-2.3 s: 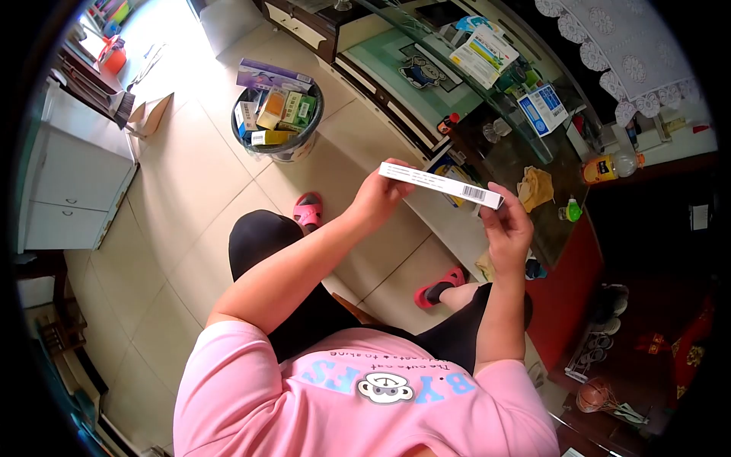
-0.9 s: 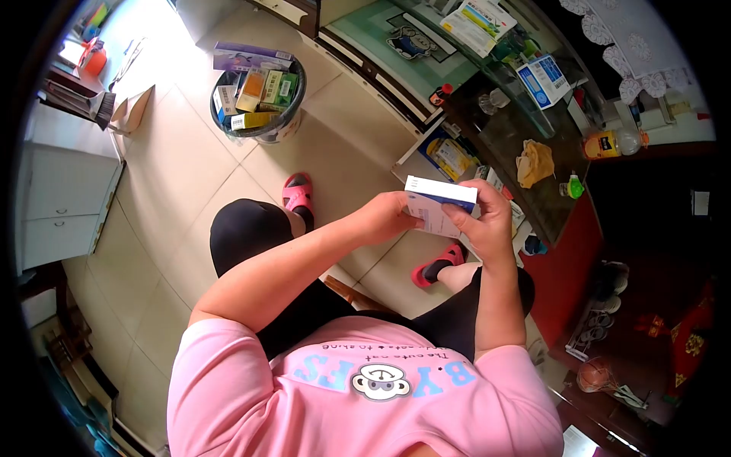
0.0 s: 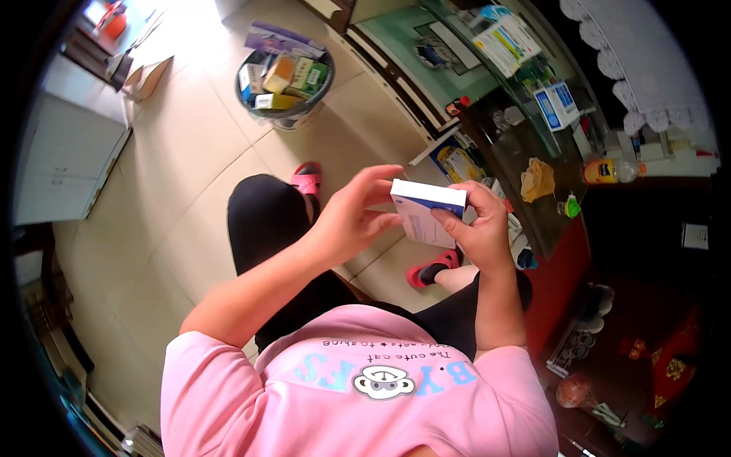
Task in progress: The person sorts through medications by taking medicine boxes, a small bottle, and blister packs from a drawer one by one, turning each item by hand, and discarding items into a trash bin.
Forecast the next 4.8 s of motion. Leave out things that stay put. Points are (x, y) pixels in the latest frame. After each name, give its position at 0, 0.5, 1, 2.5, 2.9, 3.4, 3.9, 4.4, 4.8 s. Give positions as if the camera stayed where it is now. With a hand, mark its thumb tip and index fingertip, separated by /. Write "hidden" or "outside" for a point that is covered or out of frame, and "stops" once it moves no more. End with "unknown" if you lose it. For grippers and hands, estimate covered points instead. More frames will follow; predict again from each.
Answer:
white and blue medicine box: (428, 211) (371, 248) (378, 250) (383, 252) (384, 254) (384, 255) stops
left hand: (399, 222)/(402, 170) (322, 258)/(315, 231) (329, 258)/(324, 234) (337, 262)/(332, 240) (339, 263)/(334, 241) (337, 264)/(332, 243) (345, 263)/(340, 241) stops
right hand: (438, 213)/(447, 195) (354, 255)/(360, 231) (363, 254)/(368, 232) (368, 257)/(376, 233) (369, 260)/(377, 238) (370, 263)/(374, 239) (372, 262)/(375, 223) (371, 265)/(363, 246) (372, 262)/(365, 242)

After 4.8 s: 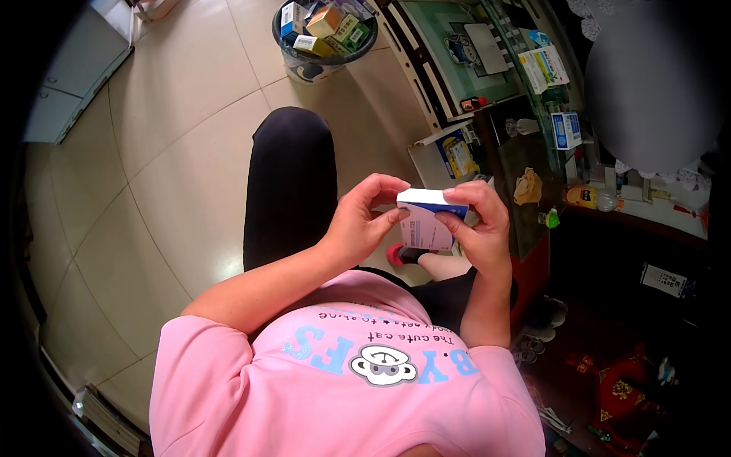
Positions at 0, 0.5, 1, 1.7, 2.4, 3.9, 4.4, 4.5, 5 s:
white and blue medicine box: (429, 217) (422, 197) outside (323, 9) stops
green and white medicine box: hidden (484, 190) (484, 190) (484, 190) (490, 189) (538, 206) (531, 195) (528, 194) (530, 200)
left hand: (405, 215)/(404, 192) (409, 207)/(424, 180) outside (427, 45)/(426, 30) (484, 145)/(482, 138) (484, 211)/(517, 161) (489, 211)/(504, 154) stops
right hand: (439, 216)/(447, 194) (439, 210)/(443, 176) (456, 188)/(469, 160) (437, 190)/(438, 179) (476, 187)/(493, 203) (536, 224)/(563, 199) (528, 207)/(534, 183) (524, 202)/(530, 180) (522, 206)/(531, 181)

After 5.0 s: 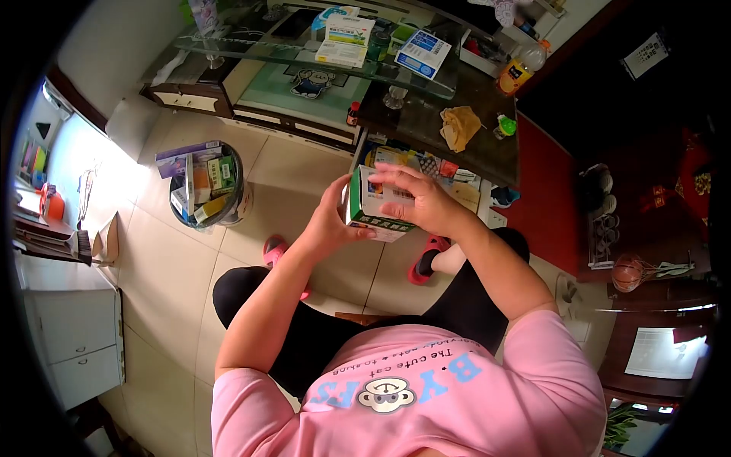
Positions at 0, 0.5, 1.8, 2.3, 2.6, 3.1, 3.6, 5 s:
green and white medicine box: (380, 202) (383, 207) (444, 36) hidden hidden hidden (428, 34) (428, 34)
silver blister pack: (427, 165) (427, 165) (427, 165) (427, 165) (427, 165) (420, 176) (363, 170) (353, 171)
left hand: (373, 235)/(352, 176) (375, 238)/(358, 178) (359, 168)/(338, 144) (313, 164)/(307, 153) (324, 166)/(319, 159) (334, 166)/(326, 162) (346, 181)/(340, 161) (338, 191)/(343, 169)
right hand: (382, 212)/(373, 180) (387, 205)/(382, 174) (454, 45)/(469, 27) (413, 168)/(417, 163) (441, 179)/(443, 182) (431, 184)/(432, 185) (401, 180)/(394, 173) (391, 161)/(384, 159)

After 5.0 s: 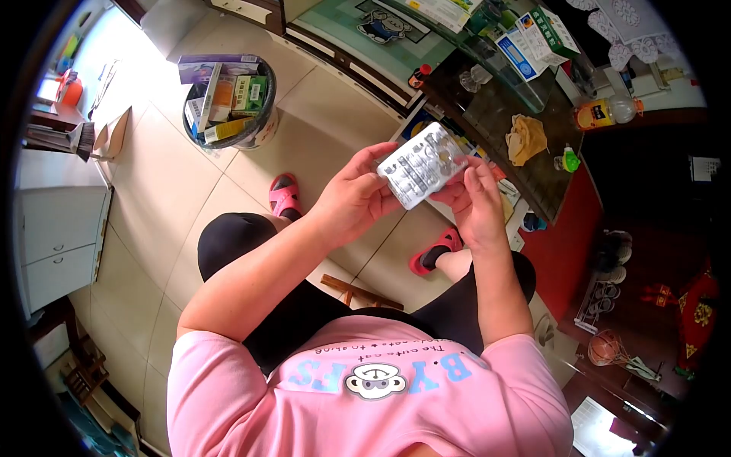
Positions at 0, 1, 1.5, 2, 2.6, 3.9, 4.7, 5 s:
silver blister pack: (421, 166) (434, 172) (416, 181) (427, 172) (409, 178) (378, 209) (205, 373) (205, 367)
left hand: (389, 178)/(403, 149) (405, 193)/(422, 189) (386, 160)/(391, 137) (393, 171)/(399, 162) (399, 189)/(403, 185) (374, 212)/(381, 189) (224, 344)/(238, 334) (224, 339)/(236, 333)
right hand: (468, 168)/(458, 159) (448, 179)/(433, 174) (415, 217)/(412, 183) (440, 181)/(432, 178) (427, 187)/(421, 180) (407, 210)/(395, 203) (227, 335)/(239, 340) (230, 328)/(240, 334)

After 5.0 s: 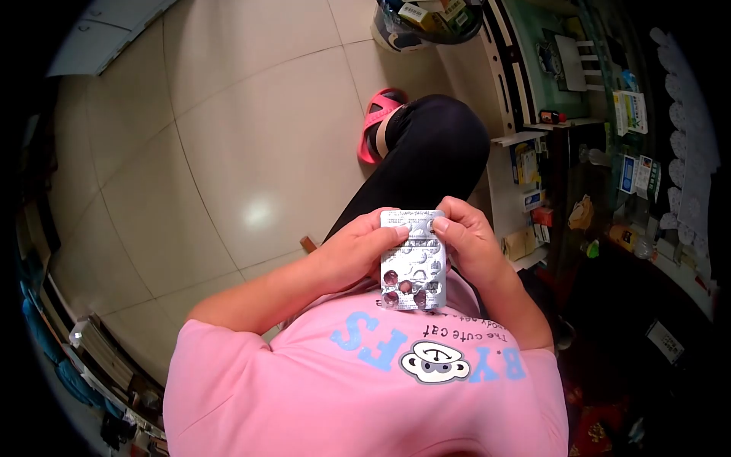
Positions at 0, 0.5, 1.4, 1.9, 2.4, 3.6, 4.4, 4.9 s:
silver blister pack: (412, 259) (411, 258) (419, 265) (423, 255) (430, 268) (667, 200) hidden hidden
left hand: (405, 226)/(417, 226) (400, 223)/(416, 221) (410, 232)/(422, 228) (410, 221)/(422, 216) (405, 216)/(440, 231) (624, 231)/(609, 243) (594, 155)/(592, 166) (582, 142)/(581, 154)
right hand: (435, 219)/(438, 231) (435, 214)/(436, 227) (448, 220)/(441, 232) (454, 240)/(459, 216) (466, 254)/(464, 262) (663, 209)/(663, 208) (520, 213)/(525, 218) (528, 177)/(545, 171)

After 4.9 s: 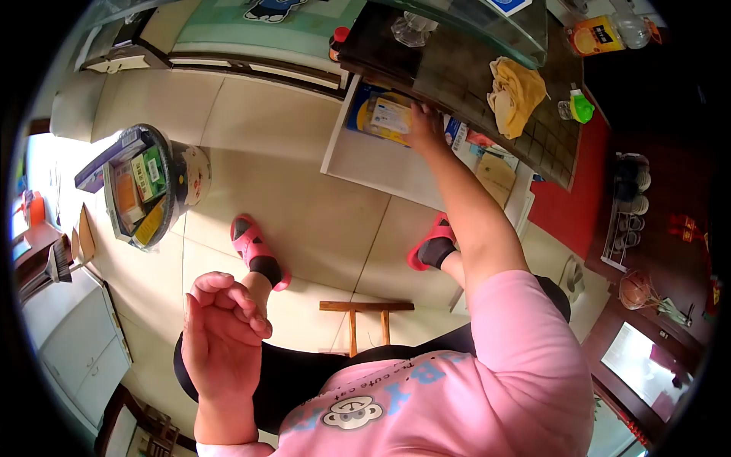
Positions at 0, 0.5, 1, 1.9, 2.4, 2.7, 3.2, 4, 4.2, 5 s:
yellow and white medicine box: (391, 119) (308, 216) (295, 275) (334, 306) (329, 311) (329, 312) (328, 311) (345, 319) (356, 331) (360, 376)
left hand: (188, 295)/(223, 281) (230, 315)/(226, 277) (301, 354)/(283, 294) (263, 359)/(241, 295) (256, 367)/(230, 302) (257, 364)/(229, 300) (256, 362)/(226, 299) (273, 349)/(306, 330) (298, 337)/(326, 322) (374, 352)/(383, 324)
right hand: (404, 136)/(414, 102) (314, 256)/(332, 213) (334, 373)/(346, 306) (395, 353)/(387, 291) (388, 357)/(378, 298) (386, 360)/(379, 300) (386, 363)/(378, 300) (376, 371)/(370, 356) (366, 412)/(371, 412) outside

